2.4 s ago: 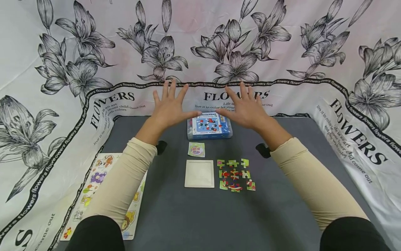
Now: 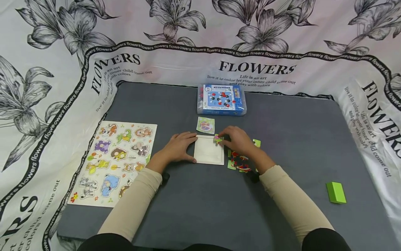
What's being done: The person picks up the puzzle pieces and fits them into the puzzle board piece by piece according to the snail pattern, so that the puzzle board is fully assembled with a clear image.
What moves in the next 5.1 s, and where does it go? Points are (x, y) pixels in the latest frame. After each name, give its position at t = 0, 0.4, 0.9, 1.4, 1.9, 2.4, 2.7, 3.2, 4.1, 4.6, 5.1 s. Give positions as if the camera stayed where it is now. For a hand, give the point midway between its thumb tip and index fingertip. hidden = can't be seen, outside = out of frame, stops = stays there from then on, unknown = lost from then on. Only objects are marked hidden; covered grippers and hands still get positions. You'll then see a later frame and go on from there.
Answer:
green and pink corner puzzle piece: (218, 140) (204, 143) stops
green edge puzzle piece: (244, 144) (244, 144) (244, 144) (244, 144) (244, 144) (243, 142) (244, 144) (244, 144) (234, 141) (214, 142) (209, 142)
right hand: (222, 140) (208, 143) (206, 143) (205, 143) (210, 141) (240, 141) (247, 145) (247, 146) (238, 143) (218, 143) (213, 143)

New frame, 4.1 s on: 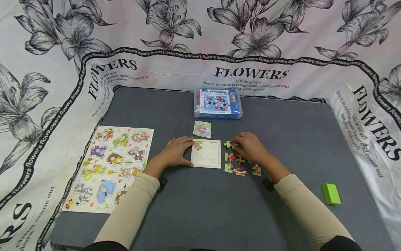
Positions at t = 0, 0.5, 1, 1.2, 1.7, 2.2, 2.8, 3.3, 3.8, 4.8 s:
green edge puzzle piece: (231, 144) (210, 145) (206, 145) stops
green corner puzzle piece: (253, 147) (253, 147) (253, 147) (253, 147) (253, 147) (253, 147) (252, 146) (253, 147) (244, 144) (216, 146)
right hand: (234, 146) (214, 146) (210, 147) (209, 147) (210, 147) (225, 144) (249, 147) (255, 147) (246, 145) (218, 147)

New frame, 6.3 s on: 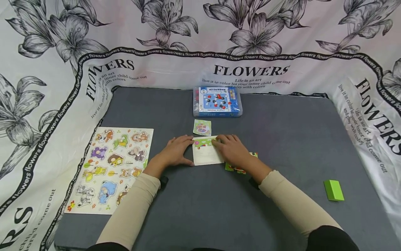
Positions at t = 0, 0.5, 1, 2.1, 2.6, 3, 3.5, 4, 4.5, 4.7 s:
green and red edge puzzle piece: hidden hidden (230, 155) (223, 152) (201, 151) stops
right hand: (218, 145) (218, 149) (234, 151) (226, 153) (204, 152) (201, 153) (200, 152) (202, 151) (230, 148) (240, 150)

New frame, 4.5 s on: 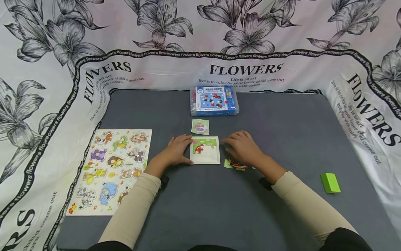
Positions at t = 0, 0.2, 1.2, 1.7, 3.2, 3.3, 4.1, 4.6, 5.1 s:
red patterned puzzle piece: (239, 152) (239, 152) (237, 151) (215, 147) (204, 149) stops
green and cream edge puzzle piece: (250, 153) (250, 153) (250, 153) (250, 153) (250, 153) (250, 153) (250, 152) (250, 152) (243, 150)
right hand: (227, 146) (238, 148) (241, 151) (221, 147) (211, 151) (215, 150) (254, 151) (254, 153) (246, 151)

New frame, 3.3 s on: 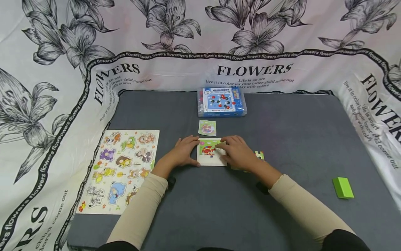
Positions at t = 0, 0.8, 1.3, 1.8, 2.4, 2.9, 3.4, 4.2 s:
green and cream edge puzzle piece: (259, 155) (259, 154) (258, 154) (250, 152) (221, 151) stops
right hand: (222, 152) (262, 153) (262, 155) (254, 153) (223, 153) (222, 152) (227, 154) (239, 165)

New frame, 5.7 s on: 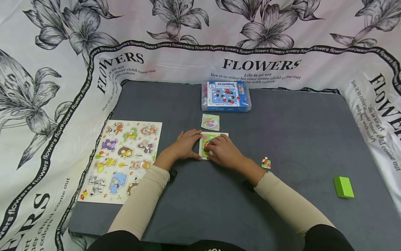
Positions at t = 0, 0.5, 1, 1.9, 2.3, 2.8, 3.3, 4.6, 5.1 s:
red and white edge puzzle piece: hidden hidden hidden (250, 164) (250, 163) (243, 158) (216, 154) stops
right hand: (209, 154) (209, 155) (213, 155) (250, 160) (252, 164) (244, 159) (221, 156) (225, 155) (258, 161)

